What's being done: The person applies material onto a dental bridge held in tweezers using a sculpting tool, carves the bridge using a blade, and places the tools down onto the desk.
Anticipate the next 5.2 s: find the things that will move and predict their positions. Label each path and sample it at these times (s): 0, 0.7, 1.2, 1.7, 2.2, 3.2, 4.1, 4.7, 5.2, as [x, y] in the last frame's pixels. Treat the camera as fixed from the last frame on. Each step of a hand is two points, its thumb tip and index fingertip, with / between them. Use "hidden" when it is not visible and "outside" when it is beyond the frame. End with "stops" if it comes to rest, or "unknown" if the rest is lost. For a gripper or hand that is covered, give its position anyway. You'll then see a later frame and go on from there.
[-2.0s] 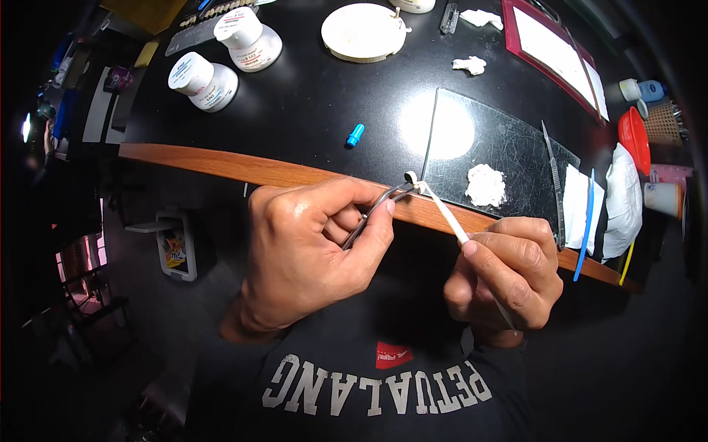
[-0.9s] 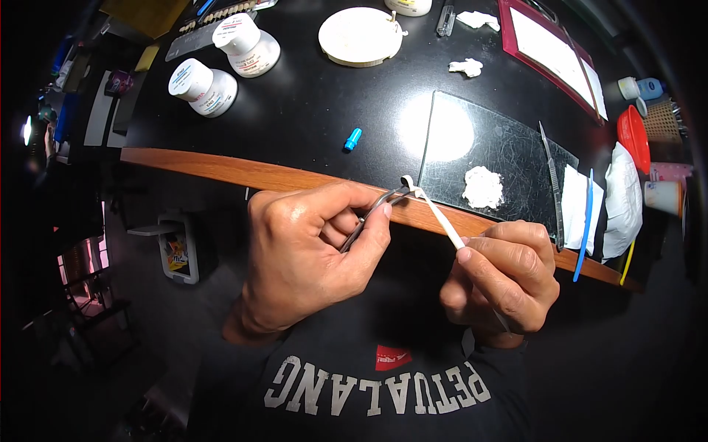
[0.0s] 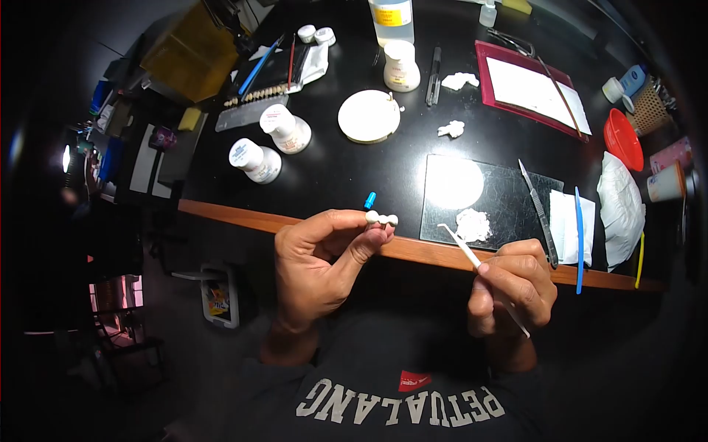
metal tweezers: [374, 231] [364, 229] [386, 223] [385, 252] [382, 262] [389, 271] [396, 258] [397, 258] [392, 270]
white dental bridge: [382, 219] [385, 192] [410, 205] [377, 198] [381, 203] [406, 207] stops
white sculpting tool: [480, 267] [483, 270] [470, 259] [484, 257] [479, 257] [463, 264] [451, 265] [449, 265] [466, 274]
left hand: [375, 225]/[374, 213] [378, 220]/[372, 217] [392, 221]/[393, 230] [388, 222]/[398, 218] [389, 227]/[393, 227] [405, 225]/[409, 233] stops
right hand: [473, 276]/[483, 266] [478, 274]/[486, 263] [465, 264]/[470, 255] [472, 264]/[483, 253] [473, 264]/[481, 253] [455, 274]/[464, 266] [441, 274]/[452, 267] [439, 277]/[452, 268] [450, 286]/[466, 279]

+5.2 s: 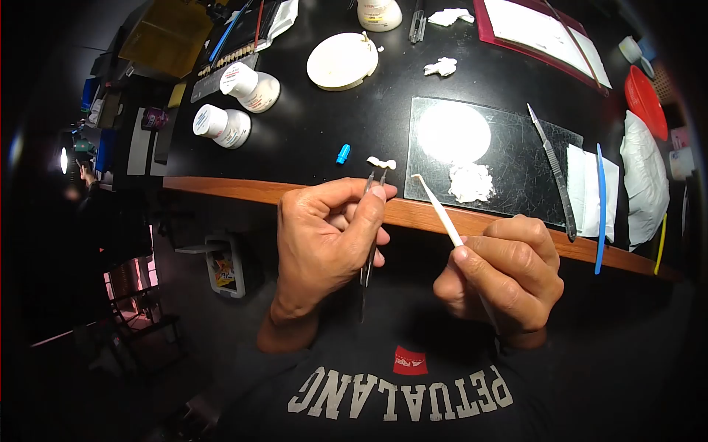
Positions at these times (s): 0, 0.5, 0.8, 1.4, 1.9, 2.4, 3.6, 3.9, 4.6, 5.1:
metal tweezers: [370, 238] [365, 239] [366, 240] [374, 209] [373, 205] [373, 205] [364, 271] [370, 272] [398, 224] [408, 234]
white dental bridge: [382, 162] [373, 169] [372, 174] [388, 179] [390, 179] [390, 179] [372, 210] [375, 203] [403, 147] [400, 133]
white sculpting tool: [459, 245] [507, 245] [505, 246] [456, 243] [449, 242] [449, 242] [522, 160] [521, 161] [523, 174] [523, 174]
metal scalpel: [555, 170] [555, 170] [555, 170] [555, 170] [555, 170] [555, 170] [555, 170] [555, 170] [572, 180] [400, 340]
left hand: [381, 187]/[391, 191] [374, 195]/[385, 197] [373, 198]/[383, 192] [382, 203]/[387, 196] [383, 199]/[387, 195] [383, 199]/[386, 195] [373, 256]/[387, 229] [379, 277]/[389, 225] [411, 226]/[418, 184] [419, 223]/[423, 184]
right hand: [439, 259]/[457, 253] [499, 255]/[506, 247] [496, 258]/[505, 249] [449, 253]/[456, 246] [442, 252]/[446, 244] [442, 252]/[446, 244] [505, 197]/[523, 165] [492, 214]/[525, 170] [580, 200]/[591, 203] [449, 315]/[452, 306]

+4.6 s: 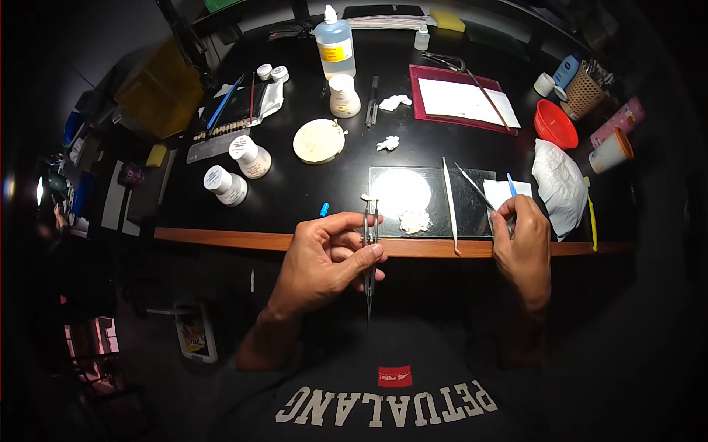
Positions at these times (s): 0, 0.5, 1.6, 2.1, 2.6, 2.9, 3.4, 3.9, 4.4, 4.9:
metal tweezers: [370, 249] [378, 251] [378, 261] [342, 255] [355, 263] [366, 280] [339, 264] [335, 276] [328, 276] [328, 275]
white dental bridge: [368, 198] [368, 188] [367, 207] [350, 211] [356, 227] [357, 244] [320, 239] [341, 266] [346, 235] [348, 234]
metal scalpel: [487, 201] [387, 317] [386, 327] [420, 320] [399, 327] [378, 320] [406, 315] [407, 312] stops
left hand: [379, 246]/[379, 222] [384, 240]/[383, 220] [389, 258]/[383, 238] [349, 258]/[348, 235] [362, 266]/[363, 238] [371, 289]/[372, 263] [347, 274]/[344, 253] [343, 274]/[348, 257] [335, 279]/[334, 254] [336, 278]/[335, 255]
right hand: [498, 214]/[506, 213] [415, 297]/[416, 292] [413, 304]/[413, 302] [444, 301]/[445, 300] [410, 311]/[408, 310] [388, 306]/[388, 303] [428, 294]/[429, 295] [432, 294]/[435, 293] [436, 292]/[439, 292] unknown

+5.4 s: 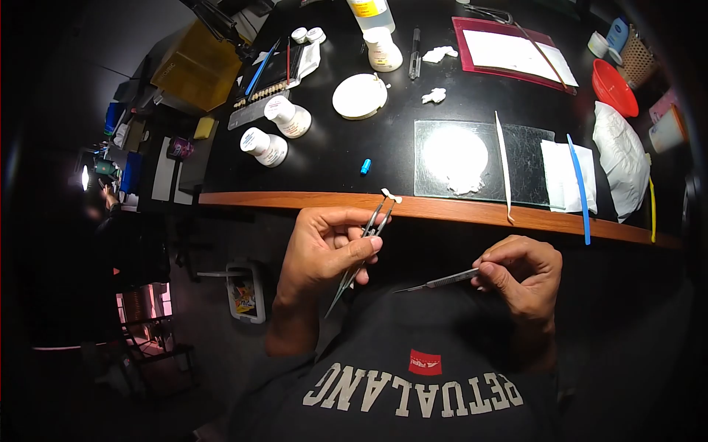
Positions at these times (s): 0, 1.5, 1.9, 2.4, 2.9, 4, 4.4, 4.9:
metal tweezers: [364, 241] [366, 242] [374, 240] [374, 243] [366, 246] [368, 246] [381, 247] [382, 253]
white dental bridge: [392, 196] [342, 178] [354, 191] [371, 205] [379, 206] [389, 216] [393, 231] [400, 224]
metal scalpel: [448, 280] [391, 298] [430, 298] [558, 204] [576, 189] [560, 180] [554, 178] [554, 177]
left hand: [378, 241]/[385, 222] [342, 221]/[363, 204] [372, 231]/[370, 218] [382, 245]/[371, 231] [376, 245]/[368, 236] [377, 251]/[375, 239] [384, 257]/[386, 237] [386, 261]/[392, 244]
right hand: [482, 264]/[485, 264] [424, 275]/[421, 271] [465, 275]/[466, 271] [566, 245]/[567, 225] [581, 227]/[572, 206] [563, 200]/[559, 187] stops

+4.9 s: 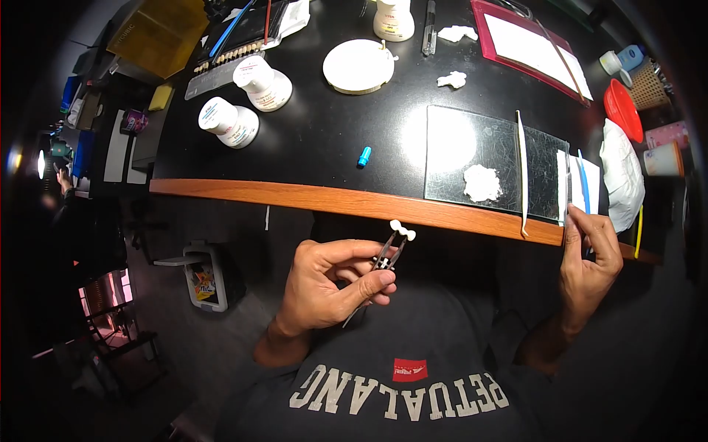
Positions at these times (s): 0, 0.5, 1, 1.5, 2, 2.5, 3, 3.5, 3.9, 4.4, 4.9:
metal tweezers: [381, 264] [382, 263] [383, 261] [376, 256] [376, 232] [376, 226] stops
white dental bridge: [403, 230] [406, 236] [412, 239] [403, 233] [404, 205] [402, 196] [410, 204] [406, 209] [402, 205] stops
white sculpting tool: [523, 173] [523, 173] [523, 173] [523, 171] [577, 222] [497, 234] [495, 242] [481, 250] stops
left hand: [386, 274]/[391, 253] [390, 274]/[392, 250] [387, 271]/[386, 248] [385, 265]/[384, 240] [384, 242]/[383, 216] [382, 235]/[382, 210] [380, 236]/[385, 209] [377, 237]/[383, 211] stops
right hand: [571, 220]/[574, 203] [570, 220]/[573, 203] [570, 221]/[572, 205] [546, 192]/[538, 180] [560, 206]/[580, 199] [505, 247]/[510, 231] [504, 251]/[502, 237] [493, 255]/[485, 243] [493, 259]/[485, 244] [485, 258]/[484, 244] [482, 262]/[482, 248]

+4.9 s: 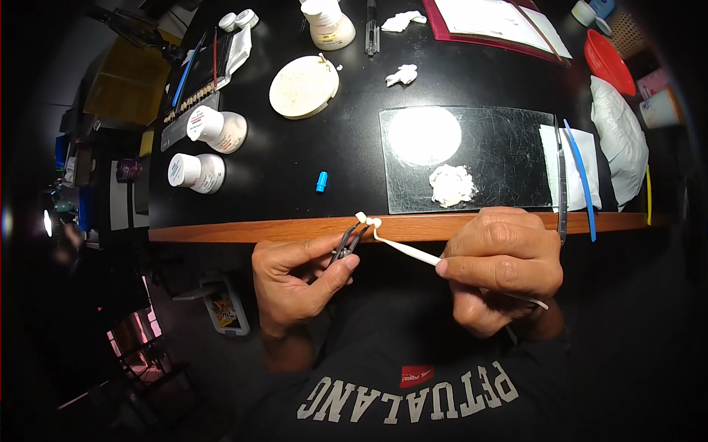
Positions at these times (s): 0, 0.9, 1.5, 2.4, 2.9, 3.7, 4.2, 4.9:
metal tweezers: [343, 249] [342, 260] [320, 272] [256, 273] [236, 254] [255, 198] [261, 177] [248, 178]
white dental bridge: [368, 220] [352, 252] [326, 256] [253, 248] [234, 218] [287, 161] [281, 140] [267, 141]
white sculpting tool: [447, 264] [476, 290] [519, 151] [501, 153] stops
left hand: [350, 260]/[347, 232] [353, 261]/[350, 233] [335, 279]/[327, 253] [263, 280]/[265, 264] [258, 254]/[248, 230] [285, 208]/[267, 183] [285, 201]/[264, 173] [283, 197]/[269, 178]
right hand: [452, 280]/[446, 267] [476, 314]/[472, 300] [509, 189]/[518, 159] [529, 195]/[542, 141] [621, 202]/[623, 192] [579, 148]/[575, 131] [559, 154]/[556, 133] [620, 246]/[621, 239]

